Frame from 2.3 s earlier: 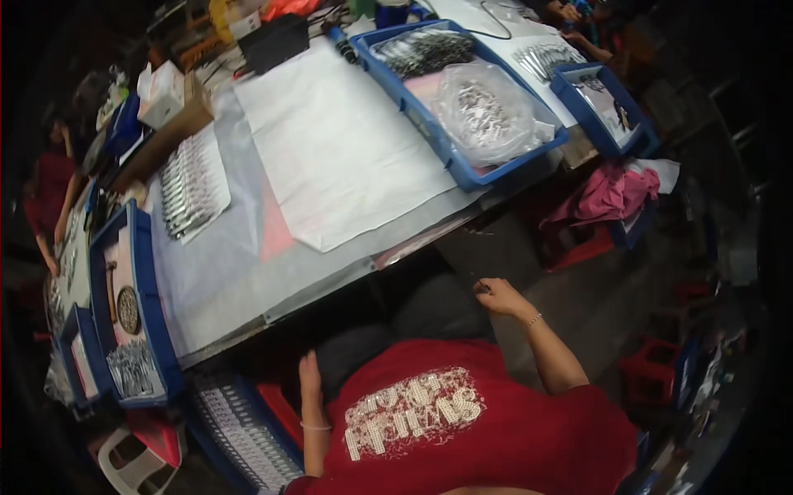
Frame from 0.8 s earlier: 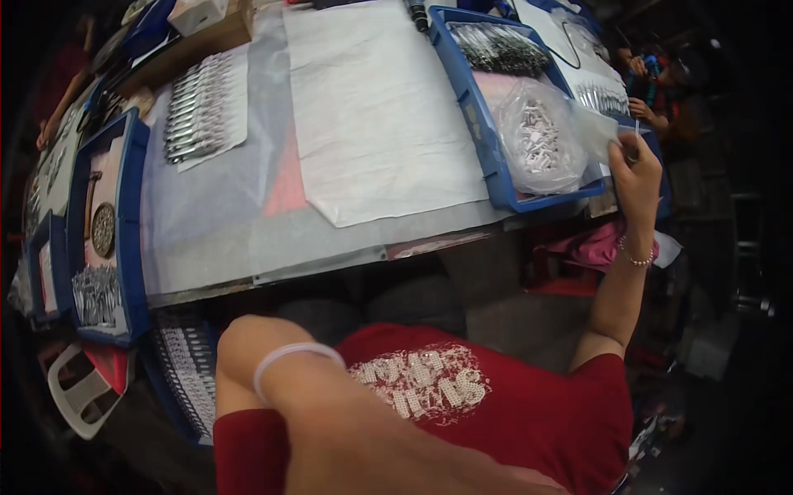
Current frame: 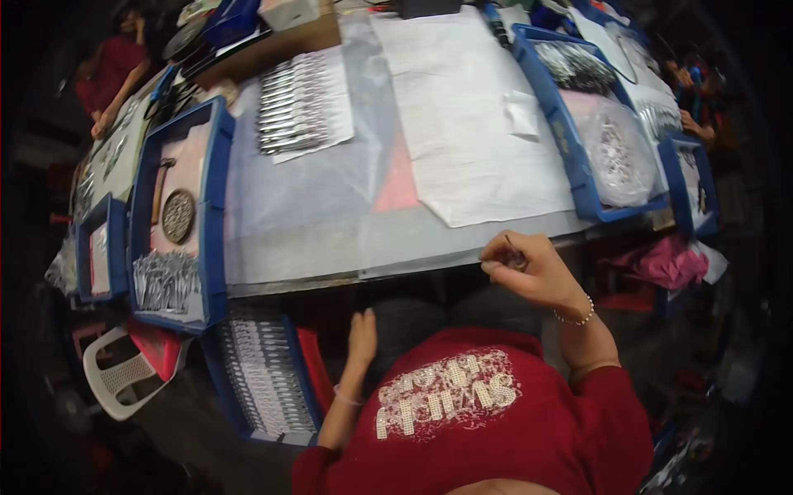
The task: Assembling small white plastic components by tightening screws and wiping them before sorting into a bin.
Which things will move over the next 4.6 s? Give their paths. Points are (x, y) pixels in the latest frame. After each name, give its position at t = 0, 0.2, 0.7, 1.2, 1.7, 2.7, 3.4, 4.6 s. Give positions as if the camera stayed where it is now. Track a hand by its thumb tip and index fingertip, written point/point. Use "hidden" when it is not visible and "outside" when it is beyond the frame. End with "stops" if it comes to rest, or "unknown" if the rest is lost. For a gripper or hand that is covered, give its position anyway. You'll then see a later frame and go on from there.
small screwdriver: (513, 255) (453, 315) (419, 334) (398, 345) (383, 352) (432, 309) (455, 302) (454, 310)
metal drawing compass with white plastic head: (295, 147) (295, 147) (295, 147) (295, 147) (295, 147) (302, 144) (427, 323) (430, 317)
left hand: (370, 306)/(365, 314) (396, 297)/(379, 291) (396, 323)/(371, 312) (364, 322)/(362, 310) (398, 349)/(398, 331) (286, 137)/(294, 128) (426, 328)/(439, 322) (432, 317)/(434, 320)
right hand: (491, 265)/(490, 256) (416, 360)/(396, 346) outside (311, 464)/(300, 461) (387, 367)/(377, 357) (425, 326)/(426, 323) (446, 315)/(441, 303) (465, 311)/(455, 300)

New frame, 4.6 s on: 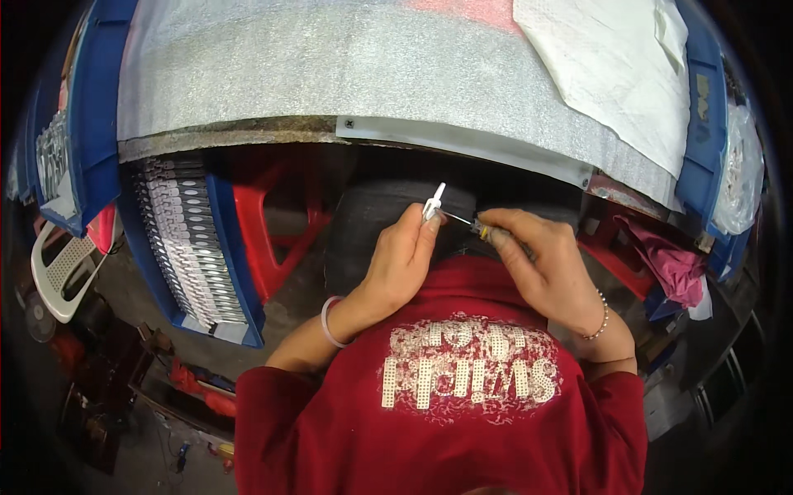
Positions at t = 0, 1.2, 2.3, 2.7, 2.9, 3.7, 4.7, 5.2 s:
small screwdriver: (483, 231) (468, 221) (446, 258) (356, 290) (379, 297) (420, 214) (437, 219) (432, 218)
metal drawing compass with white plastic head: (429, 213) (431, 193) (363, 209) (335, 220) (344, 223) (355, 202) (382, 192) (378, 193)
left hand: (435, 220)/(436, 222) (432, 212)/(422, 215) (377, 194)/(393, 206) (355, 188)/(379, 201) (363, 201)/(385, 210) (381, 211)/(396, 223) (392, 206)/(387, 210) (392, 209)/(385, 213)
right hand: (500, 241)/(490, 216) (477, 249)/(453, 208) (456, 273)/(442, 244) (382, 296)/(380, 286) (389, 305)/(387, 292) (450, 243)/(429, 209) (430, 232)/(415, 199) (424, 231)/(407, 198)

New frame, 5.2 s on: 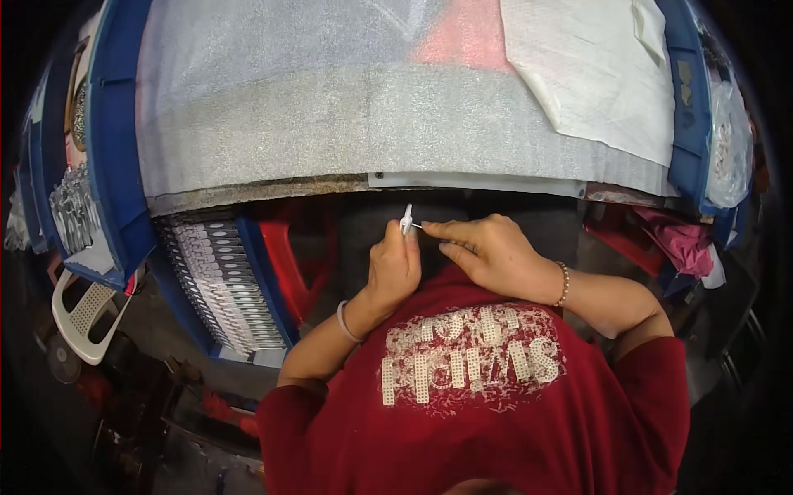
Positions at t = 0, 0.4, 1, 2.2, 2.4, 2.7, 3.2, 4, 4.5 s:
small screwdriver: (451, 238) (464, 237) (484, 238) (474, 235) (482, 230) (482, 241) (480, 233) (482, 226) (468, 226)
metal drawing compass with white plastic head: (405, 228) (423, 222) (433, 222) (437, 217) (439, 215) (436, 215) stops
left hand: (413, 231)/(406, 235) (431, 227)/(438, 238) (442, 226)/(441, 235) (442, 222)/(436, 225) (443, 219)/(437, 223) (448, 223)/(451, 234) (444, 222)/(450, 230) (443, 217)/(438, 219) (438, 217)/(434, 224)
right hand: (445, 250)/(427, 222) (489, 266)/(471, 239) (492, 256)/(479, 227) (482, 247)/(458, 221) (473, 237)/(458, 214) (503, 270)/(489, 240) (498, 260)/(485, 229) (474, 239)/(455, 209) (478, 243)/(458, 215)

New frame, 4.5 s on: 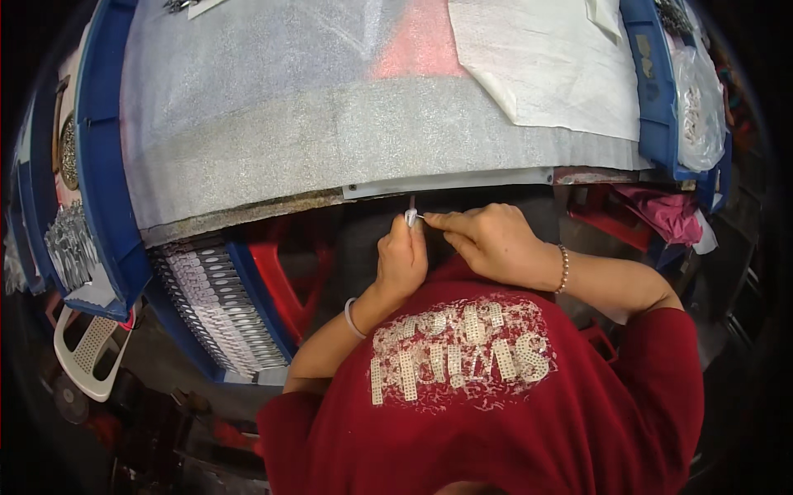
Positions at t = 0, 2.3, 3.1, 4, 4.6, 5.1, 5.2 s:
small screwdriver: (446, 226) (461, 235) (440, 230) (468, 246) (463, 245) (455, 245) (451, 241)
metal drawing compass with white plastic head: (410, 220) (435, 255) (400, 258) (413, 235) (414, 237) (411, 233) (410, 230)
left hand: (417, 222)/(415, 228) (430, 267)/(429, 256) (394, 266)/(413, 255) (422, 241)/(437, 240) (422, 241)/(425, 244) (419, 237)/(415, 240) (418, 236)/(415, 239)
right hand: (458, 241)/(435, 217) (426, 290)/(436, 295) (416, 276)/(422, 278) (488, 265)/(469, 241) (476, 252)/(455, 232) (465, 257)/(439, 233) (466, 258)/(437, 234)

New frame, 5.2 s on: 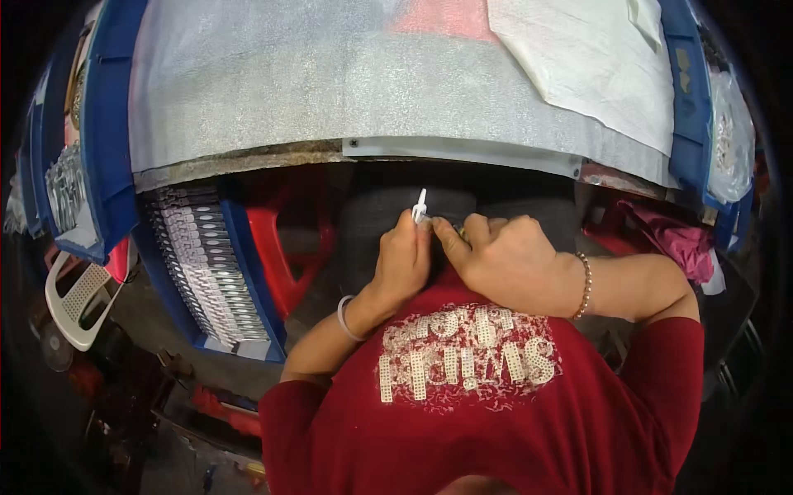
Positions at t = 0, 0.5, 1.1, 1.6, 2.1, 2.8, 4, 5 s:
small screwdriver: (461, 231) (466, 228) (460, 225) (466, 227) (457, 224) (450, 214) (463, 235) (463, 235)
metal drawing compass with white plastic head: (419, 215) (421, 212) (414, 209) (414, 211) (417, 212) (414, 207) (416, 221) (405, 254)
small folded white wiping cloth: (644, 21) (644, 21) (644, 21) (644, 21) (644, 21) (644, 21) (566, 143) (440, 188)
left hand: (426, 222)/(422, 226) (427, 219)/(423, 222) (423, 215)/(429, 230) (423, 215)/(429, 231) (424, 215)/(425, 221) (422, 211)/(423, 215) (418, 232)/(443, 227) (407, 270)/(401, 256)
right hand: (474, 252)/(447, 221) (473, 244)/(439, 216) (483, 256)/(466, 223) (480, 244)/(463, 214) (473, 244)/(450, 212) (462, 237)/(436, 207) (571, 131)/(562, 111) (457, 240)/(433, 223)

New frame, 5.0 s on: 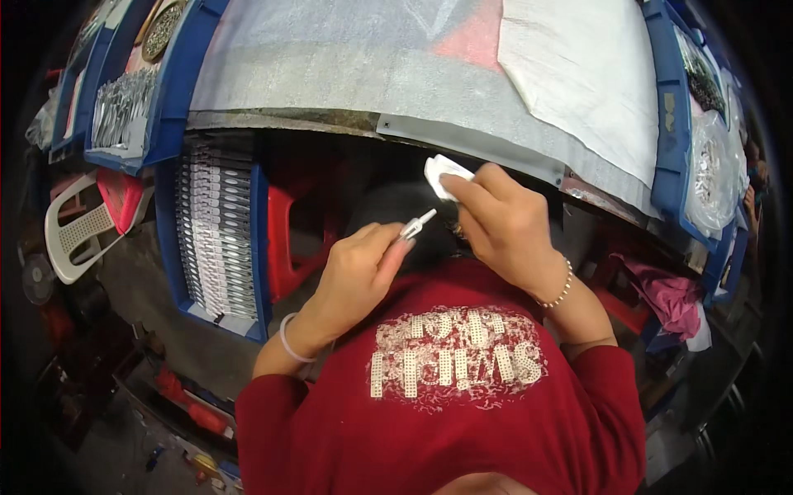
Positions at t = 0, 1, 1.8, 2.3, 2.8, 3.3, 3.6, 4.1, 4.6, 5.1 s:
metal drawing compass with white plastic head: (408, 233) (407, 249) (405, 248) (373, 227) (240, 195) (241, 161) (250, 158) (259, 160) hidden hidden
small folded white wiping cloth: (447, 176) (448, 187) (452, 197) (624, 118) stops
left hand: (407, 246)/(404, 234) (403, 261)/(423, 271) (395, 264)/(421, 266) (375, 241)/(398, 237) (237, 196)/(244, 176) (231, 149)/(237, 152) (241, 148)/(247, 143) (246, 153)/(250, 159) (247, 156)/(250, 154) (249, 169)/(251, 167)
right hand: (455, 222)/(437, 198) (470, 223)/(453, 201) (493, 221)/(467, 199) (641, 141)/(638, 103) (274, 217)/(261, 204) (327, 232)/(314, 220) (337, 243)/(324, 230) (344, 257)/(326, 246) (250, 152)/(242, 148) (250, 149)/(240, 146)

